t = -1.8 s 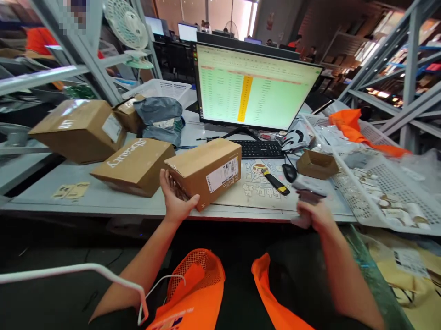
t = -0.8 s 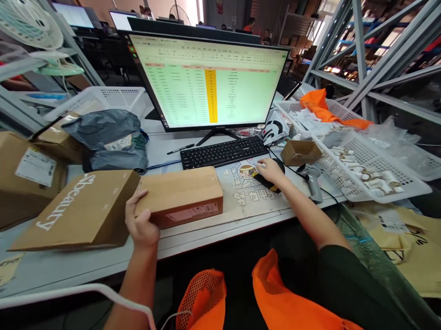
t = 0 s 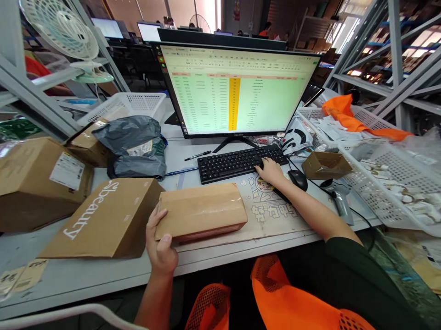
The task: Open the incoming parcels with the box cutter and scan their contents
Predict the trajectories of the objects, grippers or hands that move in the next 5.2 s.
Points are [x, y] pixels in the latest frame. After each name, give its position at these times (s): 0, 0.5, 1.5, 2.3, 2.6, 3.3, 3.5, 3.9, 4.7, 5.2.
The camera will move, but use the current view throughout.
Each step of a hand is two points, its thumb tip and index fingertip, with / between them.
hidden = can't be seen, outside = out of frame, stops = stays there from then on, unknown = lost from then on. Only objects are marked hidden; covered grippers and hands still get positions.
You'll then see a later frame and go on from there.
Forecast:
brown cardboard beauty parcel: [202, 213] [201, 213] [195, 230] [243, 222] [222, 223] [215, 222] [209, 222] [200, 224] [208, 226] [207, 225]
gray barcode scanner: [340, 199] [340, 199] hidden [327, 284] [343, 268] [338, 201] stops
black and yellow box cutter: [281, 194] [281, 194] [281, 194] [281, 194] [281, 194] [281, 194] [281, 194] [285, 194] [248, 249] [242, 241]
left hand: [169, 233]/[165, 212] [168, 234]/[164, 213] [146, 222]/[156, 208] [236, 255]/[192, 212] [202, 252]/[178, 208] [209, 245]/[205, 230] [233, 251]/[220, 243] [209, 258]/[200, 255] [216, 256]/[213, 247] [216, 254]/[215, 244]
right hand: [256, 166]/[261, 163] [255, 162]/[260, 157] [324, 174]/[322, 167] [318, 295]/[313, 268] [327, 276]/[326, 259] [278, 176]/[282, 171] [263, 168]/[268, 162] [274, 180]/[276, 172] [269, 276]/[259, 257] [263, 260]/[254, 244]

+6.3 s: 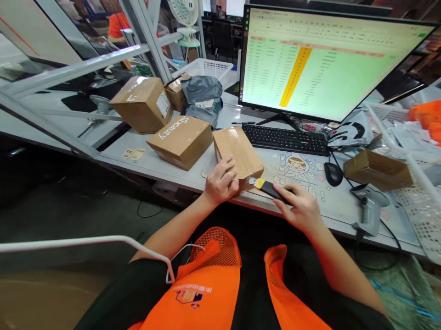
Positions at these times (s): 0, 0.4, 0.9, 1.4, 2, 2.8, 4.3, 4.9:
brown cardboard beauty parcel: [238, 157] [236, 162] [243, 162] [241, 158] [242, 156] [241, 161] [262, 167] [267, 170]
black and yellow box cutter: [271, 190] [305, 196] [295, 197] [281, 196] [281, 188] [314, 183] [275, 174] [332, 187]
left hand: [235, 178]/[240, 172] [206, 169]/[214, 163] [213, 142]/[219, 142] [254, 184]/[255, 168] [255, 184]/[255, 168] [229, 165]/[223, 143] [250, 181]/[252, 174] [261, 172]/[258, 167]
right hand: [276, 197]/[273, 184] [299, 201]/[298, 190] [295, 205]/[294, 194] [288, 204]/[284, 192] [291, 198]/[287, 186] [317, 193]/[312, 179] [282, 183]/[283, 173] [332, 190]/[335, 186]

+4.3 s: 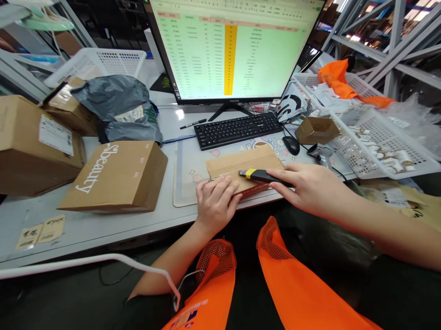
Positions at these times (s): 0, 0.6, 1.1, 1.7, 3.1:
black and yellow box cutter: [262, 176] [299, 159] [296, 165] stops
pale blue product box: hidden hidden hidden [242, 162] [249, 175]
left hand: [238, 192]/[237, 184] [247, 178]/[240, 174] [248, 168]/[256, 147] [240, 134]/[241, 136] [214, 191]/[204, 187]
right hand: [272, 183]/[267, 170] [300, 161]/[300, 156] [275, 164]/[269, 147] [274, 168]/[277, 158] [303, 155]/[286, 155]

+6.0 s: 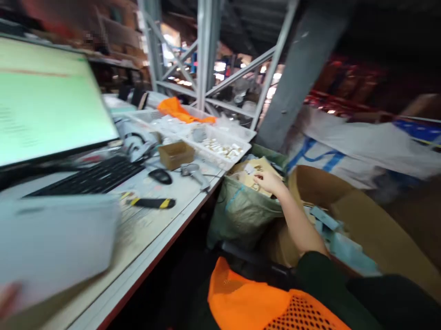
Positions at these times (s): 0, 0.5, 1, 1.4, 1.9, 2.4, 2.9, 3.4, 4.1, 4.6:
gray barcode scanner: [195, 175] [192, 174] [182, 201] [196, 186] [195, 177] stops
pale blue product box: hidden [91, 249] [14, 311] outside outside outside hidden hidden hidden hidden
right hand: [254, 177]/[254, 177] [191, 180]/[198, 175] [180, 215]/[178, 209] [188, 192]/[191, 190] [133, 191]/[133, 188] [84, 232]/[77, 216] [148, 250]/[143, 240] [137, 263]/[138, 252] [147, 260]/[142, 257] outside

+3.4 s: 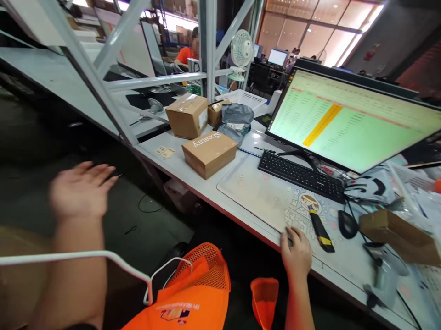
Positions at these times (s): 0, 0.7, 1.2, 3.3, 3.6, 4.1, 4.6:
brown cardboard beauty parcel: [209, 153] [228, 171] [256, 179] [255, 185] [228, 174] [230, 174] [242, 169]
gray barcode scanner: [386, 274] [386, 274] [386, 274] [331, 249] [378, 272] [383, 269] [383, 269]
right hand: [284, 233]/[286, 229] [286, 239]/[285, 233] [236, 234]/[249, 203] [309, 259]/[306, 245] [369, 266]/[372, 272] [317, 192]/[323, 188] [311, 202]/[319, 201]

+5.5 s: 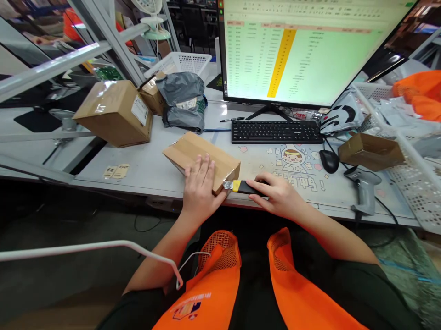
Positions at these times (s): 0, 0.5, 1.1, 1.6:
brown cardboard beauty parcel: [203, 160] [198, 165] [189, 163] [198, 157]
black and yellow box cutter: [245, 187] [291, 164] [263, 195] [235, 187]
left hand: [225, 185]/[215, 160] [196, 187]/[197, 177] [147, 150]/[154, 144] [215, 182]/[206, 170]
right hand: [251, 195]/[245, 183] [288, 168]/[286, 158] [263, 199]/[257, 187] [242, 192]/[237, 179]

